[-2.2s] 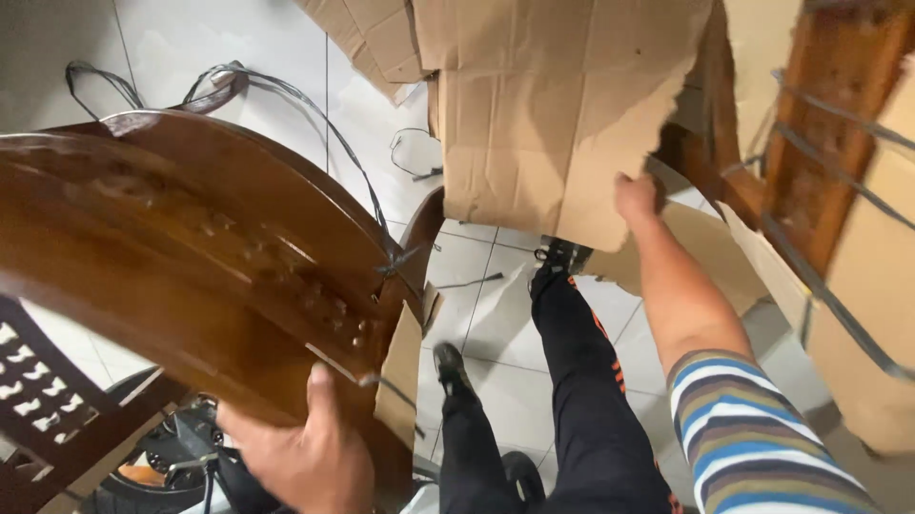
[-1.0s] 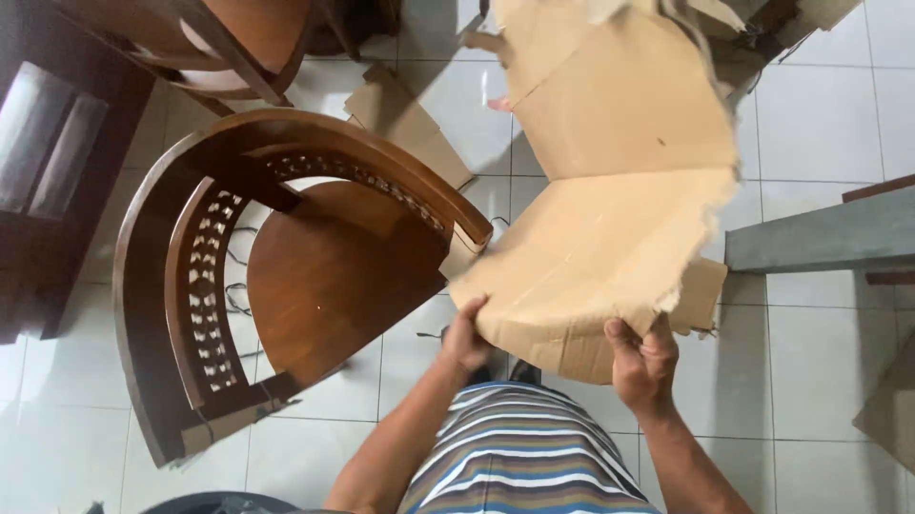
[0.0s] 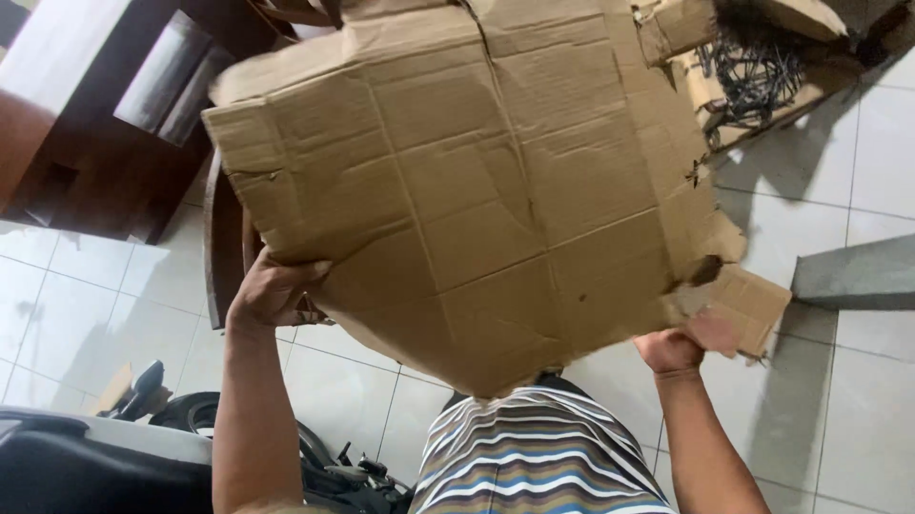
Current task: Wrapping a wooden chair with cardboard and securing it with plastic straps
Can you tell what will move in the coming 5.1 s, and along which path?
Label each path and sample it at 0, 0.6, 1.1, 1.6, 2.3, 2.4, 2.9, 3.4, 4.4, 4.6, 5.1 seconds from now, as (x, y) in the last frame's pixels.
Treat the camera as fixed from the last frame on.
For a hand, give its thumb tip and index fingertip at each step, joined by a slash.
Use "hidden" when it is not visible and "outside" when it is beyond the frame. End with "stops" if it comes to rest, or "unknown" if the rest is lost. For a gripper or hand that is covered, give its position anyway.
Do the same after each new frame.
large creased cardboard sheet: (479, 193) (355, 223) (364, 249) (355, 230) (372, 231) (361, 226) (365, 219) (365, 215) (326, 234) (339, 256) (343, 230)
left hand: (326, 269)/(321, 234) (240, 245)/(228, 234) (265, 298)/(254, 298) (248, 265)/(234, 263) (268, 295)/(257, 302) (258, 279)/(248, 285) (253, 251)/(245, 252) (254, 273)/(255, 277) (301, 232)/(217, 205) (324, 187)/(307, 164) (150, 171)/(123, 170)
right hand: (709, 304)/(682, 289) (489, 258)/(500, 247) (489, 257)/(495, 256) (465, 253)/(475, 253) (477, 272)/(488, 271) (469, 262)/(481, 263) (480, 265)/(487, 262) (480, 255)/(487, 248) (402, 222)/(397, 223) (384, 240)/(378, 238) (625, 282)/(586, 254)

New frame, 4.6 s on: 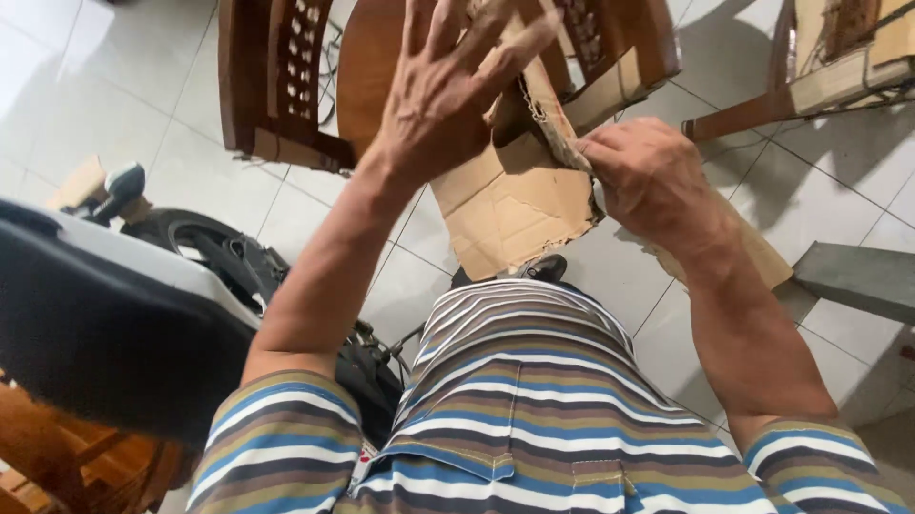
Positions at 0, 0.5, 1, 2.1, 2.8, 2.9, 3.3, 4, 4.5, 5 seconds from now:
large creased cardboard sheet: (522, 157) (563, 116) (533, 108) (473, 111) (477, 85) (479, 87) (484, 105) (473, 110) (470, 119) (474, 158)
left hand: (519, 72)/(536, 34) outside (309, 74)/(309, 69) (356, 112)/(353, 115) (412, 126)/(398, 102) (417, 124)/(402, 100) (418, 121)/(394, 105) (424, 91)/(402, 75) (434, 184)/(408, 178) (407, 246)/(394, 278)
right hand: (586, 150)/(579, 146) (838, 258)/(750, 224) (704, 296)/(700, 262) (567, 117)/(596, 88) (545, 89)/(543, 64) (559, 87)/(557, 62) (565, 107)/(583, 76) (538, 115)/(547, 97) (551, 216)/(572, 196) (594, 240)/(604, 249)

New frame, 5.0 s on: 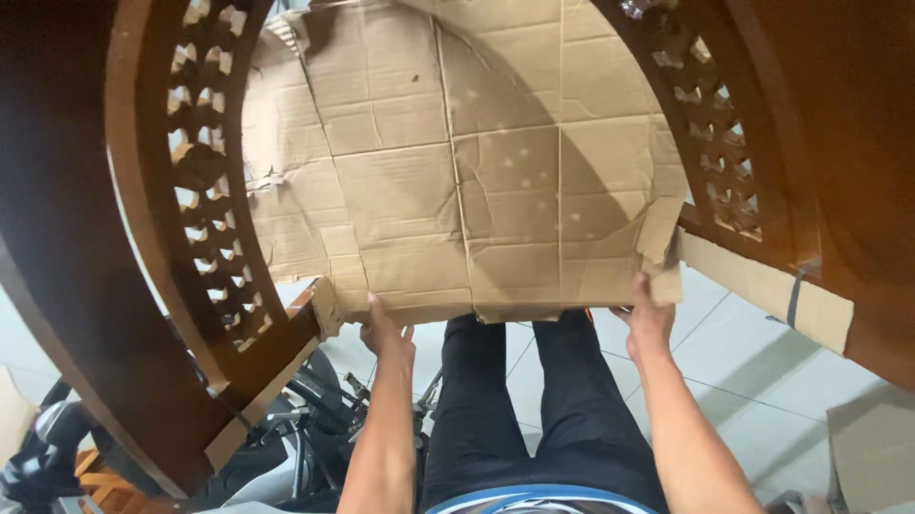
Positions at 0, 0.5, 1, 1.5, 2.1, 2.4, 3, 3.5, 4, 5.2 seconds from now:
large creased cardboard sheet: (455, 157) (463, 168) (459, 168) (479, 158) (500, 131) (495, 119) (511, 126) (483, 179) (463, 186) (459, 194)
left hand: (371, 289)/(364, 317) (391, 321)/(368, 335) (438, 323)/(433, 325) (474, 266)/(448, 222) (473, 171)/(431, 131) (479, 180)/(425, 135) (492, 307)/(465, 258) (424, 406)/(395, 372) (402, 298)/(355, 276) (407, 302)/(355, 280)
right hand: (645, 271)/(654, 269) (646, 275)/(666, 262) (652, 273)/(661, 263) (625, 267)/(674, 240) (538, 105)/(584, 51) (548, 89)/(621, 33) (601, 329)/(606, 277) (621, 335)/(653, 285) (580, 284)/(628, 263) (626, 331)/(658, 290)

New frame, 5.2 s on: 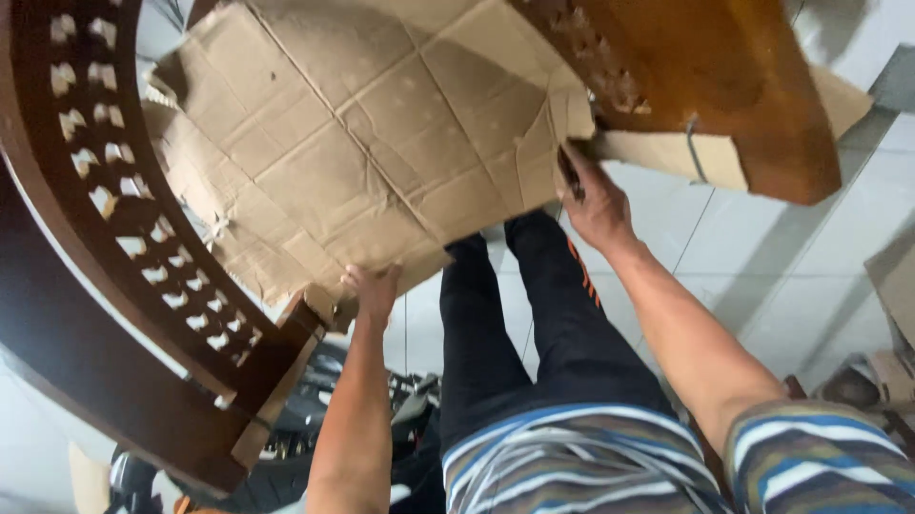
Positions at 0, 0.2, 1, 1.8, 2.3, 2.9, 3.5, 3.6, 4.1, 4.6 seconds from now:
large creased cardboard sheet: (357, 143) (371, 136) (367, 136) (340, 124) (343, 131) (271, 87) (316, 89) (344, 20) outside outside
wooden chair with curved carved back: (357, 143) (357, 143) (357, 143) (357, 143) (357, 143) (357, 143) (357, 143) (226, 45) (163, 38) (217, 81)
left hand: (397, 265)/(350, 267) (402, 267)/(352, 268) (403, 268)/(352, 270) (381, 253)/(336, 263) (383, 267)/(335, 267) (335, 254)/(329, 227) unknown
right hand: (562, 193)/(567, 142) (577, 211)/(585, 171) (569, 134)/(580, 150) (494, 165)/(496, 117) (475, 147)/(491, 80) (550, 262)/(557, 241) (883, 84)/outside outside outside outside

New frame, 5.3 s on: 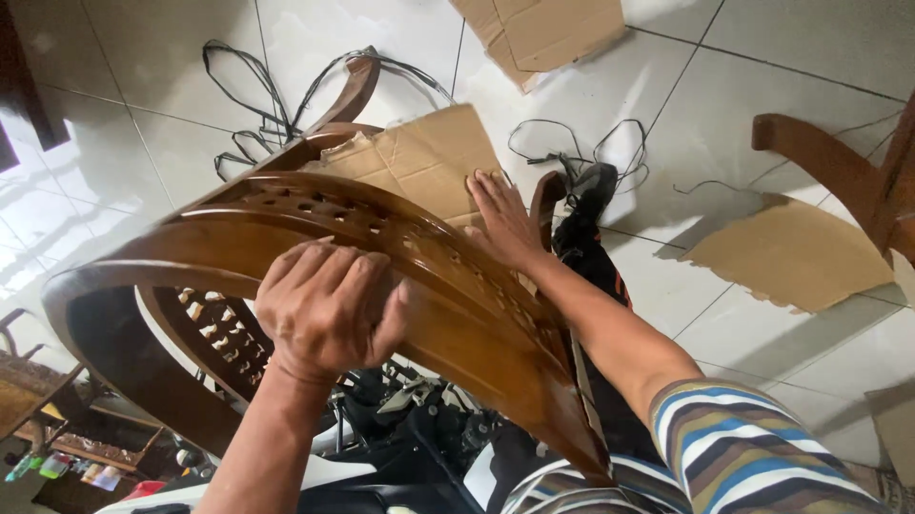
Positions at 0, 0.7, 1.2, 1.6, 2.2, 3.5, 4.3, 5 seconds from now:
large creased cardboard sheet: (407, 178) (407, 196) (422, 190) (422, 190) (422, 190) (422, 190) (439, 208) (458, 202)
wooden chair with curved carved back: (336, 271) (355, 279) (349, 284) (363, 292) (383, 306) (442, 292) (430, 293) (417, 290)
long black plastic strap: (286, 114) (286, 114) (286, 114) (390, 85) (407, 114) (511, 126) (380, 127) (295, 164)
left hand: (401, 287)/(382, 272) (386, 280)/(378, 246) (388, 297)/(373, 259) (388, 301)/(375, 262) (409, 292)/(393, 257) (492, 95)/(496, 104) (368, 124)/(368, 129) (257, 189)/(263, 192)
right hand: (470, 231)/(471, 178) (438, 195)/(457, 181) (527, 206)/(534, 211) (529, 203)/(523, 206) (527, 218)/(520, 226) (526, 198)/(523, 175) (508, 214)/(510, 191) (508, 181)/(520, 177)

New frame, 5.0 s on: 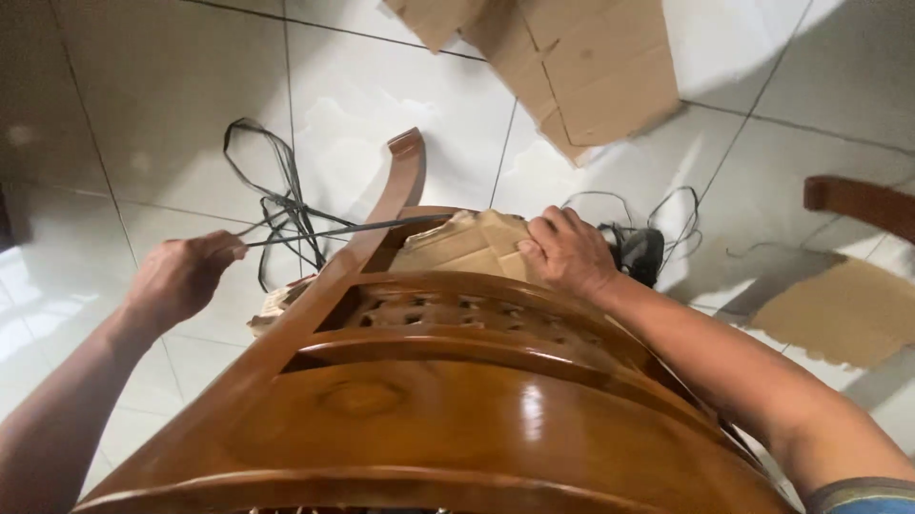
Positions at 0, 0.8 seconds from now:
large creased cardboard sheet: (457, 250) (485, 236)
wooden chair with curved carved back: (436, 364) (433, 344)
long black plastic strap: (293, 221) (249, 242)
left hand: (242, 246)/(246, 248) (268, 261)/(277, 260)
right hand: (529, 236)/(540, 231) (538, 238)/(529, 199)

